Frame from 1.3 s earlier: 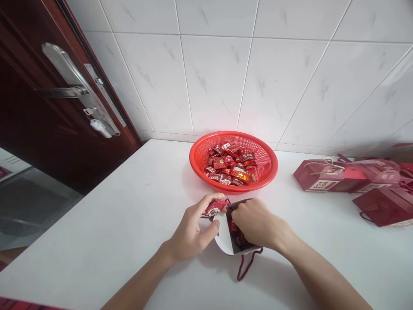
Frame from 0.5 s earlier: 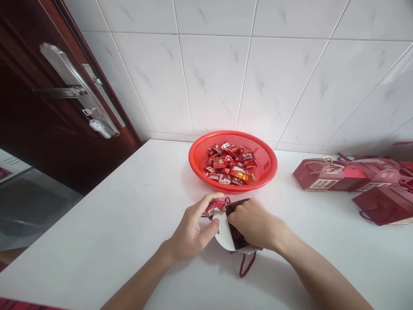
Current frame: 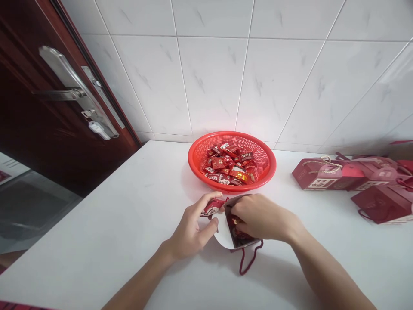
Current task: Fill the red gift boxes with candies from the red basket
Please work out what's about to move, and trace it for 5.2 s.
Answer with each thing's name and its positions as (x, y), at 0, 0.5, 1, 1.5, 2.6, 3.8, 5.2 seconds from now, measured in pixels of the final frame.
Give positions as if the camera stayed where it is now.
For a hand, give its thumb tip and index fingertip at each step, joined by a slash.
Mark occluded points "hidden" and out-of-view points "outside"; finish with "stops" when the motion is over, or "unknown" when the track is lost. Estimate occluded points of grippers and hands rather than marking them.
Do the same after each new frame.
red gift box with cord handles: (239, 228) (240, 231) (240, 230) (241, 231) (246, 237) (234, 229) (241, 228)
red and white candy packet: (213, 207) (212, 210) (237, 216) (236, 218) hidden (228, 219) hidden
left hand: (217, 217)/(222, 198) (219, 217)/(222, 194) (219, 222)/(223, 192) (218, 223)/(224, 193) (218, 225)/(226, 195) (209, 211)/(217, 213) (229, 235)/(230, 204)
right hand: (244, 220)/(245, 227) (223, 202)/(223, 208) (257, 212)/(259, 225) (253, 215)/(251, 227) (249, 231)/(245, 233) (259, 213)/(252, 214) (260, 232)/(245, 225)

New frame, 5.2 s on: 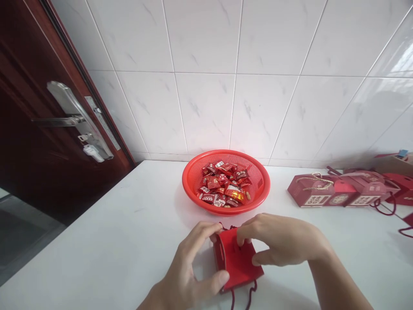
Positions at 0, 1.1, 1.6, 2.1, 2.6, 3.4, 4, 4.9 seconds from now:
red gift box with cord handles: (237, 258) (237, 273) (236, 276) (236, 277) (234, 276) (231, 274) (230, 276) (230, 280)
left hand: (225, 267)/(225, 230) (232, 267)/(217, 218) (214, 233)/(213, 217) (209, 246)/(211, 236) (211, 237)/(212, 223) (214, 225)/(216, 229) (217, 229)/(214, 230) (212, 228)/(207, 222)
right hand: (259, 262)/(242, 254) (240, 255)/(243, 251) (236, 261)/(241, 251) (237, 262)/(241, 249) (236, 263)/(240, 249) (224, 231)/(224, 233) (220, 231)/(223, 244) (219, 235)/(226, 248)

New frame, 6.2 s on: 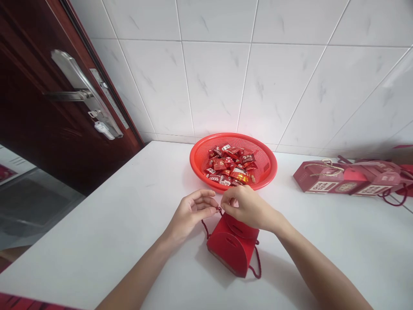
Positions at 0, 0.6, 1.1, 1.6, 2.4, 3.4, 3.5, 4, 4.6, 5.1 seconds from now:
left hand: (219, 209)/(215, 198) (218, 209)/(215, 197) (218, 208)/(215, 198) (218, 210)/(216, 199) (218, 210)/(217, 203) (225, 232)/(230, 206) (219, 222)/(222, 200) (199, 209)/(200, 192) (197, 207)/(197, 191) (196, 202)/(193, 190)
right hand: (227, 206)/(226, 214) (227, 207)/(224, 214) (225, 210)/(222, 216) (229, 210)/(224, 216) (228, 211)/(225, 216) (241, 216)/(237, 207) (247, 218)/(244, 212) (254, 248)/(252, 247) (248, 276)/(254, 274) (247, 259)/(254, 256)

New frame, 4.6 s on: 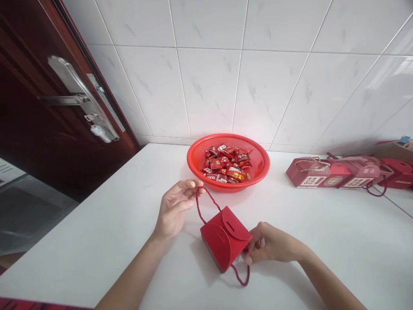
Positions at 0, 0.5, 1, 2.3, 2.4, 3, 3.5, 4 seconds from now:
red gift box with cord handles: (226, 239) (223, 236) (223, 236) (222, 243) (222, 243) (221, 235) (220, 234) (220, 232)
left hand: (196, 202)/(194, 188) (195, 197)/(191, 187) (203, 194)/(200, 185) (206, 197)/(190, 212) (207, 197)/(190, 213) (192, 190)/(189, 202) (191, 191)/(187, 203) (209, 226)/(209, 218)
right hand: (245, 265)/(250, 264) (243, 250)/(250, 248) (228, 204)/(224, 202) (208, 214)/(212, 219) (208, 214)/(213, 218) (228, 198)/(229, 202) (241, 253)/(242, 252) (252, 227)/(253, 230)

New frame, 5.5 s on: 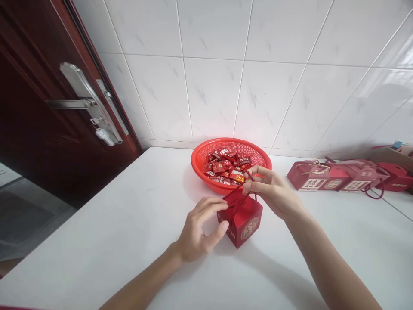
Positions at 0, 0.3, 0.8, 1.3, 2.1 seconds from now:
red gift box with cord handles: (240, 218) (240, 218) (262, 219) (277, 206) (292, 201)
right hand: (244, 185)/(250, 177) (244, 197)/(247, 183) (274, 195)/(261, 190) (297, 177)/(290, 177) (304, 190)/(305, 187)

